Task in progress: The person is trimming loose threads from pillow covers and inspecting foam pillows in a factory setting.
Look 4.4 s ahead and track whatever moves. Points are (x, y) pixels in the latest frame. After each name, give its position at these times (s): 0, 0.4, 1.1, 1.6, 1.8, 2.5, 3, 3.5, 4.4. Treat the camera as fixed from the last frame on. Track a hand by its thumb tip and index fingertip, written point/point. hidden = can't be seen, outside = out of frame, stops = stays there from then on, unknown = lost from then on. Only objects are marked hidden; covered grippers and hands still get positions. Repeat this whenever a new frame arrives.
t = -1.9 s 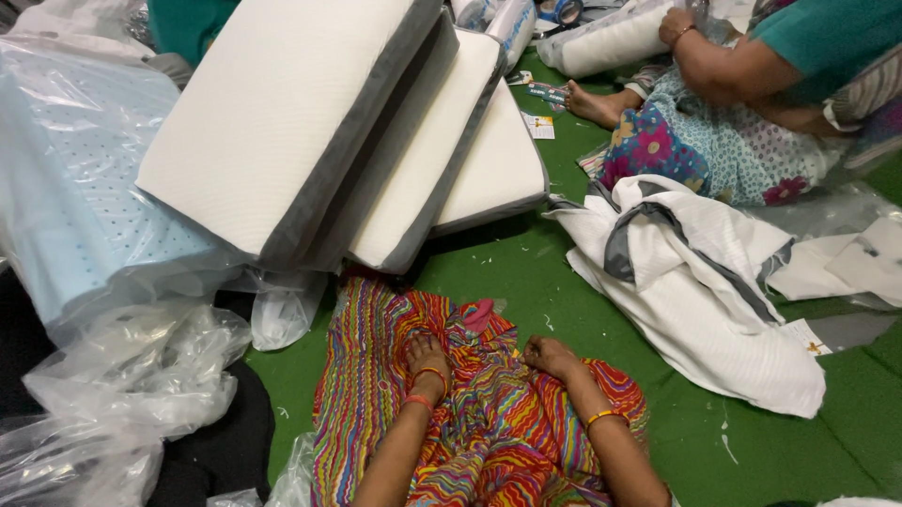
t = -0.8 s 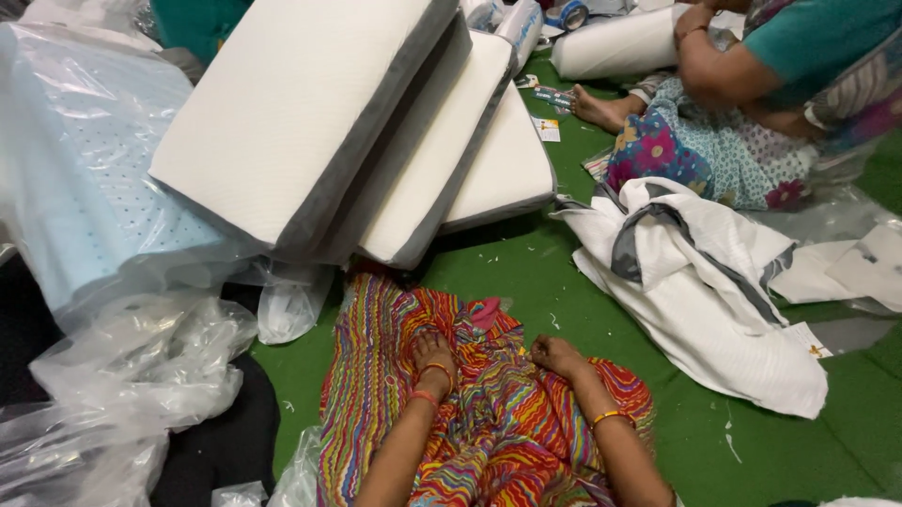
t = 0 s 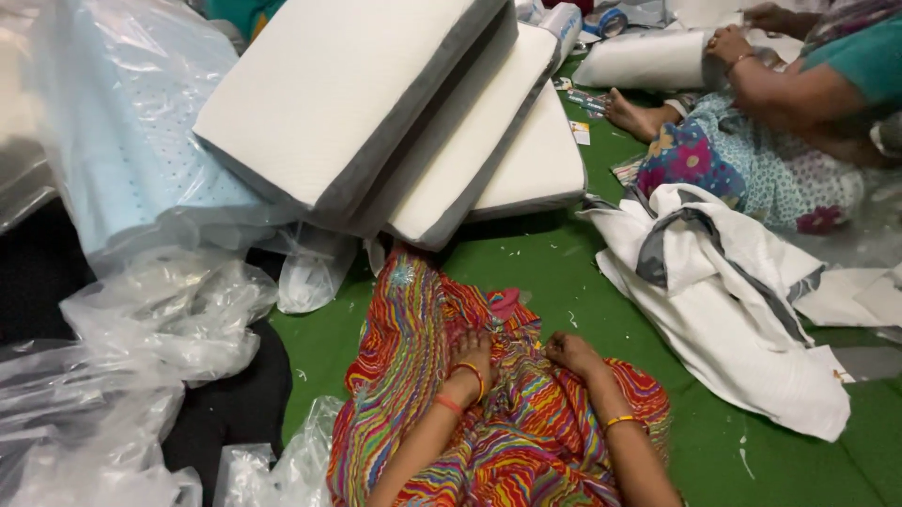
left hand: (500, 371)/(480, 331) (515, 348)/(502, 326) (512, 356)/(515, 338) (500, 346)/(502, 344) stops
right hand: (545, 353)/(550, 346) (506, 364)/(508, 353) (509, 357)/(510, 342) (508, 350)/(504, 349) (505, 350)/(503, 349) (517, 342)/(504, 346) (512, 344)/(501, 348) stops

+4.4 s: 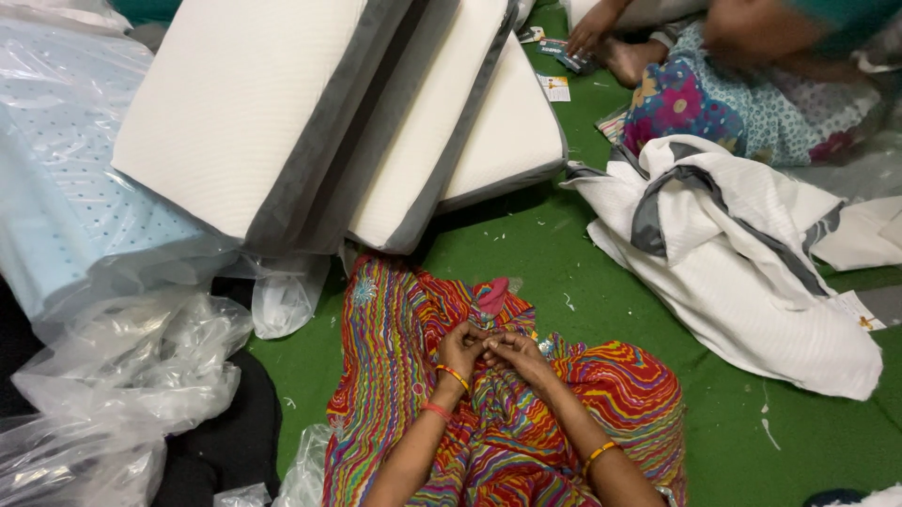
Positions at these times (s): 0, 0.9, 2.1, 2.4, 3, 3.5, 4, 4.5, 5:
left hand: (487, 339)/(483, 337) (482, 336)/(479, 333) (471, 321)/(467, 314) (488, 352)/(486, 339) (501, 386)/(501, 363) (494, 387)/(493, 379) (495, 394)/(477, 377) (491, 392)/(485, 376) (468, 347)/(469, 334)
right hand: (493, 342)/(485, 344) (483, 355)/(481, 341) (471, 358)/(477, 318) (484, 368)/(491, 336) (489, 394)/(500, 360) (487, 403)/(499, 369) (488, 401)/(496, 367) (489, 388)/(489, 375) (482, 360)/(489, 331)

